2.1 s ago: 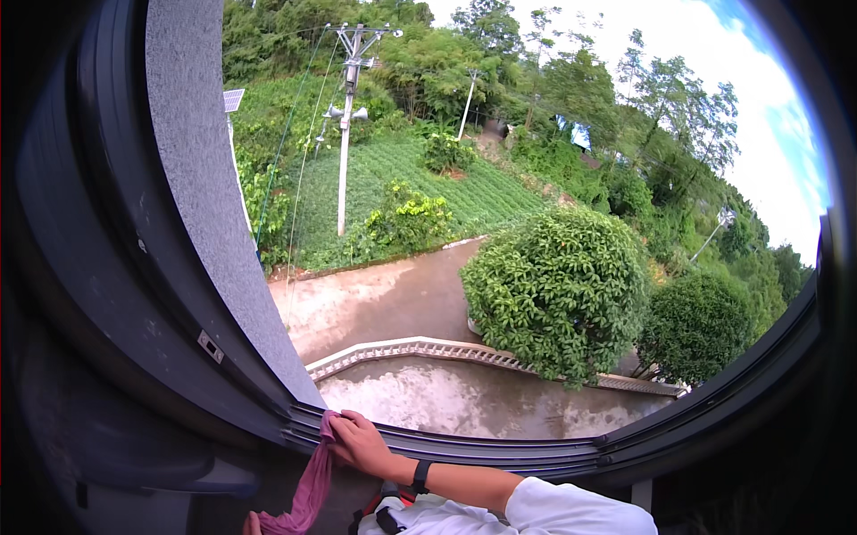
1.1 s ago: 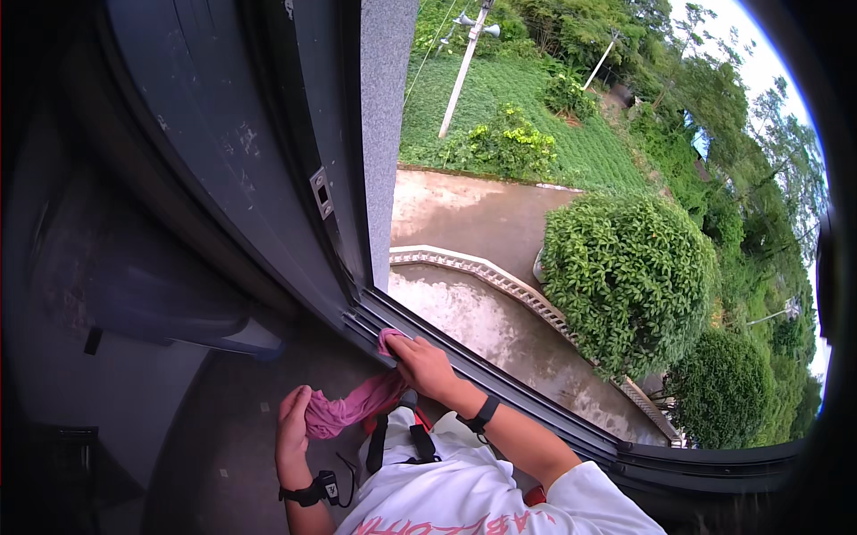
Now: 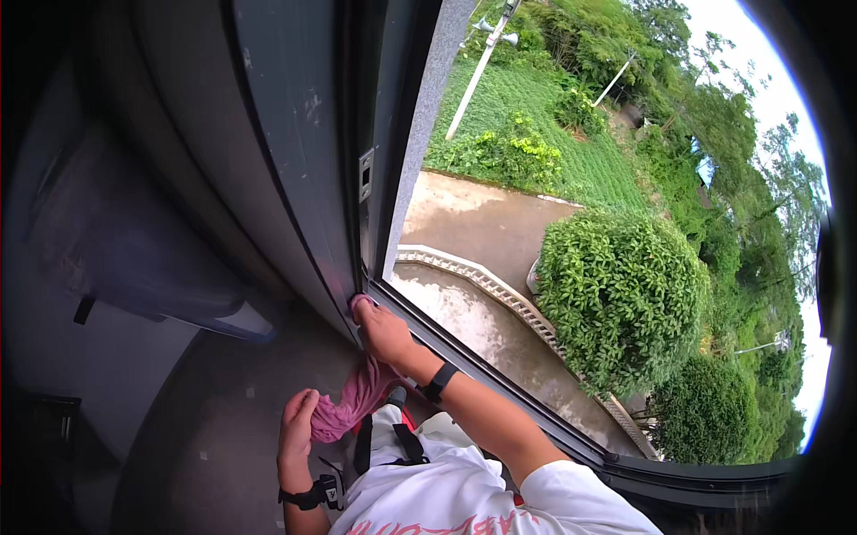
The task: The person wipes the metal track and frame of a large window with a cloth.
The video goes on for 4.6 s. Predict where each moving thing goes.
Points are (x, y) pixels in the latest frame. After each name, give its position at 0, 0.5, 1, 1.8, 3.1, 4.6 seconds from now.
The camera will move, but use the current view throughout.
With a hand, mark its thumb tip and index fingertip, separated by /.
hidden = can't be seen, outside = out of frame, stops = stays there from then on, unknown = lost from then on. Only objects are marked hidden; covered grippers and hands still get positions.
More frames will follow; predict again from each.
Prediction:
pink cleaning cloth: (356, 396) (338, 391) (333, 388) (399, 337) (539, 353) (561, 418)
left hand: (310, 392)/(316, 402) (299, 378)/(307, 381) (289, 373)/(299, 374) (321, 323)/(336, 319) (537, 340)/(546, 321) (572, 454)/(578, 451)
right hand: (365, 330)/(366, 318) (343, 330)/(342, 314) (342, 335)/(341, 315) (459, 297)/(451, 274) (569, 342)/(563, 329) (555, 457)/(541, 453)

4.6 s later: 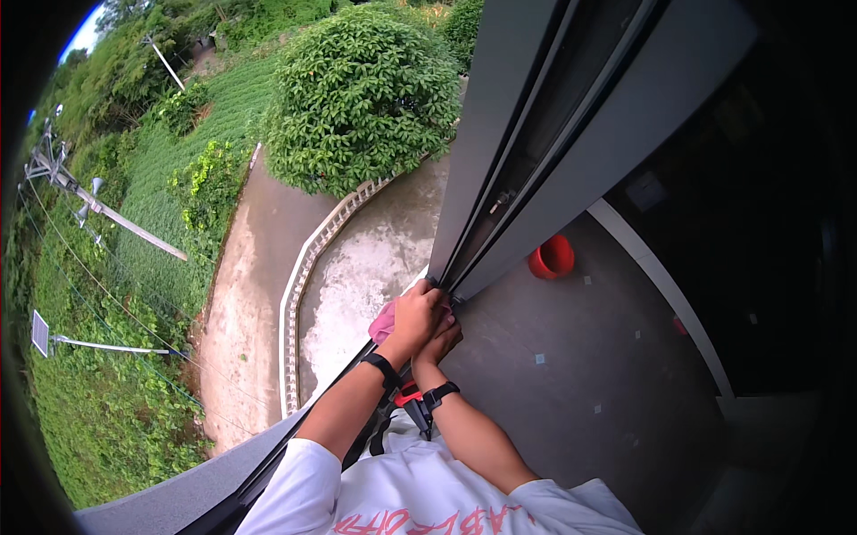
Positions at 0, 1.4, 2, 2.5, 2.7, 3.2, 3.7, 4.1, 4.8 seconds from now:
left hand: (440, 307)/(438, 297) (450, 312)/(449, 306) (450, 320)/(445, 302) (447, 318)/(442, 302) (448, 322)/(446, 306) (432, 325)/(435, 312) (420, 334)/(429, 316) (441, 316)/(444, 307) (444, 319)/(444, 303)

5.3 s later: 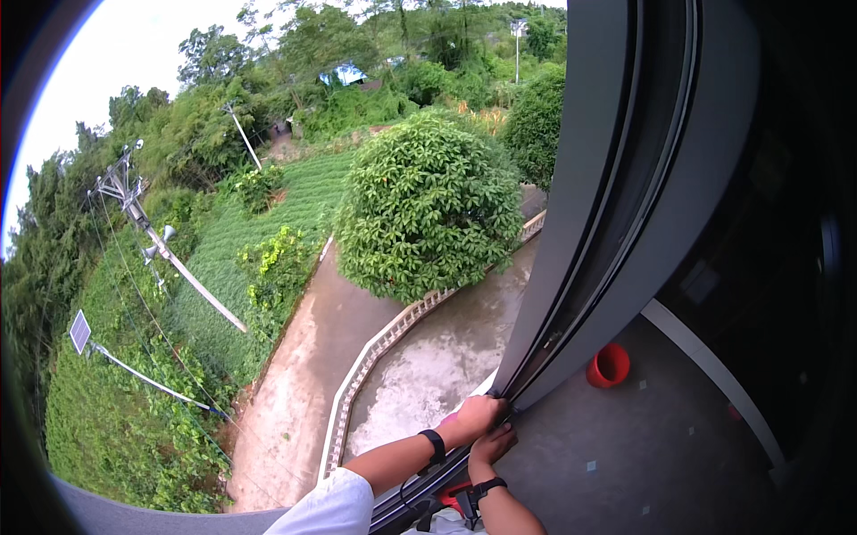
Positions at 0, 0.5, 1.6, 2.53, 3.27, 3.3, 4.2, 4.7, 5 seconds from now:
pink cleaning cloth: (449, 420) (446, 419) hidden (431, 464) (399, 488) (392, 494) (341, 502) (342, 500) (332, 509)
left hand: (502, 418)/(502, 409) (498, 419)/(501, 410) (480, 418)/(485, 413) (444, 447)/(449, 443) (402, 478)/(411, 473) (392, 486)/(401, 480) (351, 525)/(357, 521) (362, 527)/(369, 521) outside
right hand: (507, 424)/(506, 427) (507, 425)/(502, 429) (490, 423)/(487, 427) (494, 422)/(492, 426) (497, 421)/(497, 423) (497, 421)/(496, 423) (523, 413)/(520, 417) (532, 409)/(531, 413) (542, 407)/(540, 410)

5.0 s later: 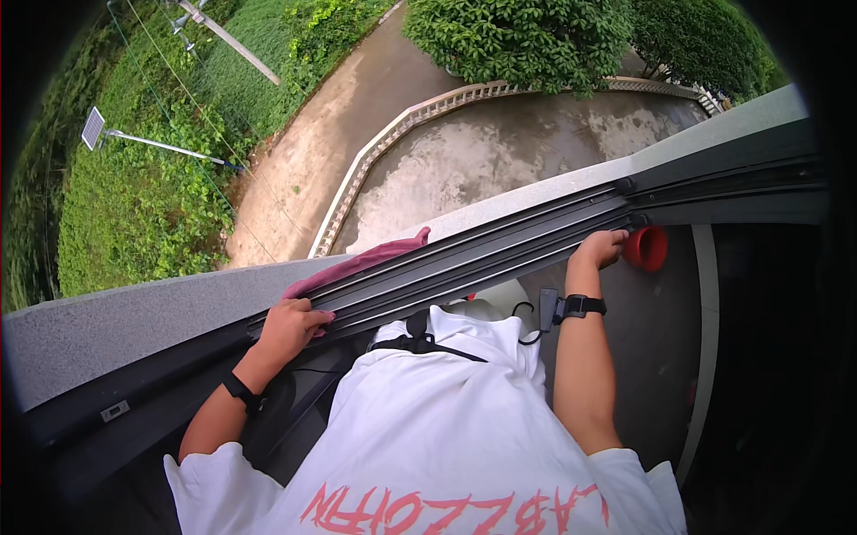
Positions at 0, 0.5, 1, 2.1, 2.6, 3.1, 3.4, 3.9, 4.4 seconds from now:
pink cleaning cloth: (348, 267) (322, 304) (337, 242) (345, 204) (448, 210) (471, 242) (463, 241) stops
left hand: (323, 327)/(330, 318) (332, 300)/(337, 297) (295, 209)/(311, 208) (267, 194)/(284, 180) (306, 295)/(295, 279) (292, 340)/(287, 333) (290, 331)/(286, 324) (293, 327)/(286, 315) (299, 328)/(288, 315)
right hand: (627, 234)/(615, 237) (632, 237)/(622, 240) (629, 233)/(624, 239) (399, 159)/(396, 174) (505, 199)/(488, 178) (508, 283)/(499, 274) (506, 285)/(497, 277) (496, 282)/(486, 274) (498, 282)/(484, 272)

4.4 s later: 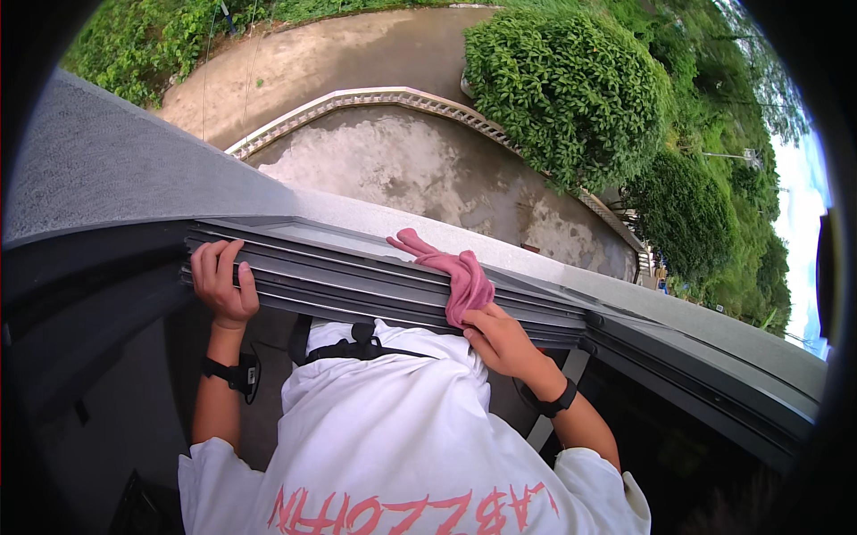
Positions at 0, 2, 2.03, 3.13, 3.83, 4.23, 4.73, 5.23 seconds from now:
pink cleaning cloth: (461, 278) (392, 264) (390, 265) (416, 257) (408, 254) (353, 283) (344, 247) (356, 246)
left hand: (246, 266)/(239, 242) (313, 332)/(333, 318) (317, 337)/(341, 322) (277, 327)/(291, 297) (202, 303)/(197, 274) (203, 291)/(196, 295) (214, 291)/(212, 275) (203, 302)/(192, 294)
right hand: (471, 333)/(464, 318) (370, 241)/(371, 243) (368, 245)/(369, 247) (401, 224)/(402, 231) (402, 247)/(390, 231) (369, 289)/(344, 289) (352, 291)/(335, 292) (305, 298)/(294, 292)

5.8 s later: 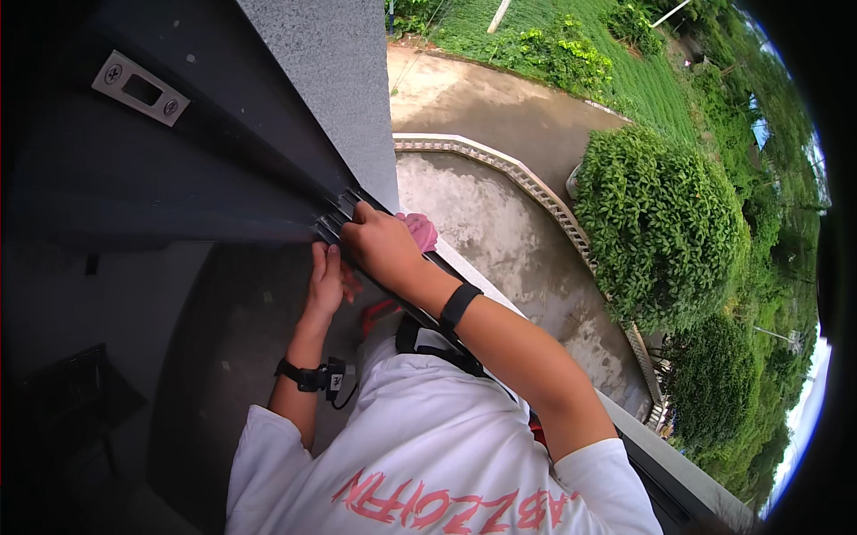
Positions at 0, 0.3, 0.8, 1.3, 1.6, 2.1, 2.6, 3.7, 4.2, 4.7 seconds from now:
pink cleaning cloth: (418, 233) (416, 229) (413, 227) (404, 217) (409, 220) (361, 202) (476, 240) (502, 242) (523, 242) (537, 296)
left hand: (333, 244)/(338, 249) (335, 247)/(341, 250) (337, 244)/(343, 248) (338, 243)/(344, 249) (337, 241)/(343, 246) (341, 233)/(348, 235) (360, 241)/(360, 236) (512, 182)/(514, 198) (507, 200)/(501, 216) (426, 257)/(423, 263)
right hand: (349, 242)/(351, 238) (351, 243)/(353, 240) (346, 225)/(344, 217) (344, 232)/(339, 223) (338, 220)/(348, 212) (364, 203)/(382, 199) (495, 187)/(505, 196) (511, 238)/(513, 217) (533, 239)/(529, 215) (552, 287)/(543, 282)

